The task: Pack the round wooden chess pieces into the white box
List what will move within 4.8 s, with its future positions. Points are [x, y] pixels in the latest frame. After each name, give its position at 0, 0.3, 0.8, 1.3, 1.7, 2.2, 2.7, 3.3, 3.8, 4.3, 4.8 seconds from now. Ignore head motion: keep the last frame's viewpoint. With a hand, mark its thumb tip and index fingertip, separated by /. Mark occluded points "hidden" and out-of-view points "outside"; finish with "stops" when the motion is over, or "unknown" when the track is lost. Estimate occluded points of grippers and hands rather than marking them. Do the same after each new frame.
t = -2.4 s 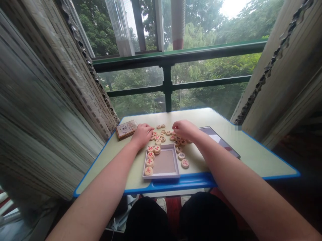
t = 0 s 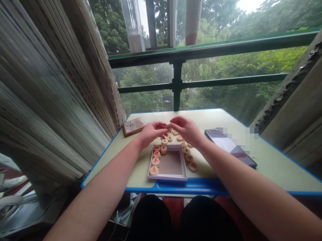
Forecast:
round wooden chess piece: [168, 127] [169, 126] [168, 158] [165, 159] stops
left hand: [170, 130]/[169, 126] [169, 128]/[166, 127] [160, 117]/[158, 122] [162, 121]/[157, 125] [161, 122]/[157, 127] [162, 123]/[159, 129] [165, 127]/[162, 133] [162, 130]/[158, 135] [166, 129]/[163, 126] [148, 138]/[151, 140] [149, 140]/[153, 144]
right hand: [170, 124]/[170, 123] [168, 130]/[167, 125] [171, 159]/[170, 157] [168, 161]/[165, 158] [167, 161]/[166, 156] [167, 159]/[166, 159] [167, 158]/[165, 158] [166, 144]/[170, 146] [193, 166]/[190, 152] [194, 169]/[200, 172] [191, 167]/[194, 165]

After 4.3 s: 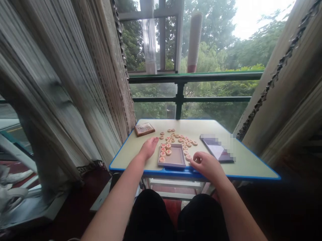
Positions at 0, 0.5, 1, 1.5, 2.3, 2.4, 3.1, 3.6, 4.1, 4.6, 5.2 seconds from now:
round wooden chess piece: [188, 157] [189, 159] [172, 147] [169, 151] stops
left hand: [158, 137]/[159, 140] [160, 138]/[161, 143] [160, 139]/[163, 138] [161, 139]/[164, 142] [164, 142]/[165, 143] [163, 142]/[164, 142] [163, 141]/[165, 143] [163, 141]/[164, 143] [162, 140]/[163, 143] stops
right hand: [191, 159]/[195, 163] [188, 158]/[191, 158] [172, 149]/[174, 147] [168, 153]/[171, 151] [169, 153]/[171, 150] [170, 154]/[171, 150] [171, 153]/[171, 149] [179, 138]/[178, 136] [182, 137]/[183, 135] [182, 137]/[182, 135] [182, 136]/[181, 133]

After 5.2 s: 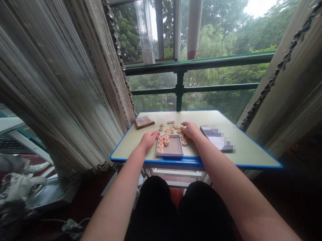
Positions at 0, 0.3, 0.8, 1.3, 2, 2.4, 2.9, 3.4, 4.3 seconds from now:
round wooden chess piece: hidden [180, 123] [174, 128] [168, 141] [169, 149] [167, 150] [166, 150] [165, 148] [165, 147]
right hand: [180, 127]/[179, 124] [179, 124]/[177, 122] [177, 127]/[175, 123] [169, 142]/[169, 142] [171, 148]/[169, 147] [169, 151]/[170, 148] [168, 150]/[169, 147] [167, 149]/[172, 148] [167, 148]/[171, 147]

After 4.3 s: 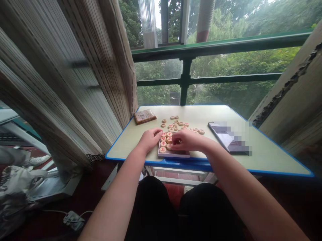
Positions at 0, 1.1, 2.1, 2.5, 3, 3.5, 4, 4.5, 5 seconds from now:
round wooden chess piece: hidden hidden hidden [187, 124] [180, 132] [181, 141] [180, 148] [177, 149] [174, 149]
right hand: [172, 148]/[177, 147] [189, 128]/[185, 129] [187, 126]/[187, 123] [187, 126]/[185, 123] [180, 136]/[179, 136] [182, 142]/[180, 141] [185, 146]/[182, 146] [181, 149]/[181, 147] [179, 150]/[180, 148]

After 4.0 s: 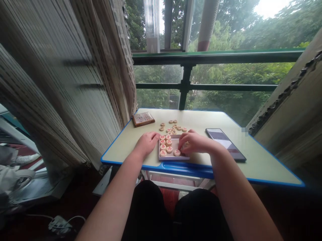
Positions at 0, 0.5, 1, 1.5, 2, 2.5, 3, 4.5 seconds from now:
round wooden chess piece: [177, 153] [174, 153] [171, 154] stops
round wooden chess piece: hidden hidden hidden hidden hidden hidden [186, 131] [170, 143]
right hand: [182, 151]/[180, 151] [179, 155]/[179, 152] [176, 155]/[177, 153] [174, 155]/[172, 154] [174, 154]/[171, 152] [177, 138]/[173, 139] [188, 129]/[185, 129] [172, 149]/[169, 145]

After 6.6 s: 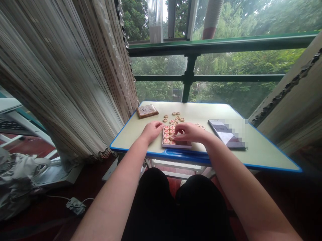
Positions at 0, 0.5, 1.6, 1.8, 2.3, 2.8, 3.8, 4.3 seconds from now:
round wooden chess piece: hidden hidden hidden hidden hidden hidden [186, 120] [181, 131]
right hand: [174, 139]/[177, 135] [175, 138]/[176, 136] [175, 120]/[173, 119] [171, 122]/[171, 125] [185, 121]/[182, 122] [184, 120]/[179, 117] [185, 119]/[187, 118] [180, 131]/[179, 130]

